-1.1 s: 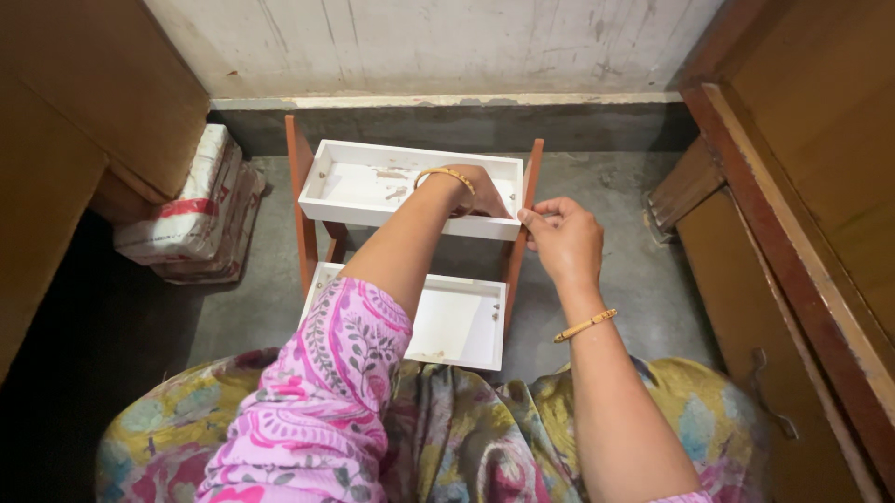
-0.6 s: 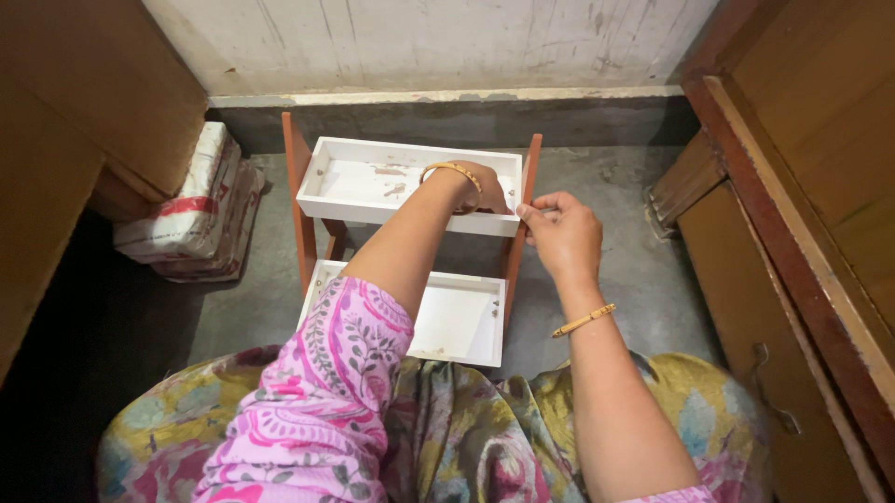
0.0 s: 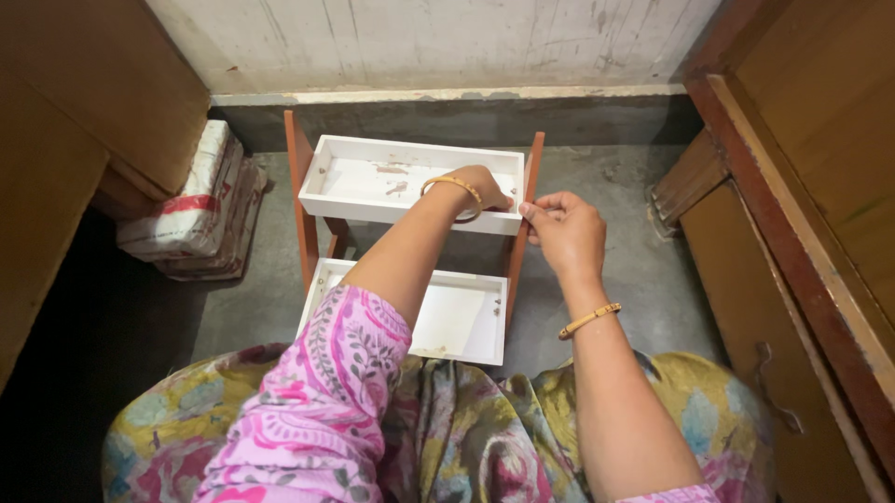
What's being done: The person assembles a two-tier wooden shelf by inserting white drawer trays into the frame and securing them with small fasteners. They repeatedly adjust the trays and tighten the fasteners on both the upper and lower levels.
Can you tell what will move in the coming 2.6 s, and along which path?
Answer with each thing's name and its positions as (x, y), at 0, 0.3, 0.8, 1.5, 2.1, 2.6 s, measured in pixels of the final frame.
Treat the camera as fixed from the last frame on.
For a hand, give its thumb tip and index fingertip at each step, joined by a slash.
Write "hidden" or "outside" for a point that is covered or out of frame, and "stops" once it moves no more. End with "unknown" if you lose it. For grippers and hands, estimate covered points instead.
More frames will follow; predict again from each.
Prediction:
left hand: (512, 209)/(486, 208) (505, 215)/(504, 209) (507, 218)/(498, 214) (510, 194)/(507, 188) (504, 180)/(501, 177) (509, 216)/(489, 215)

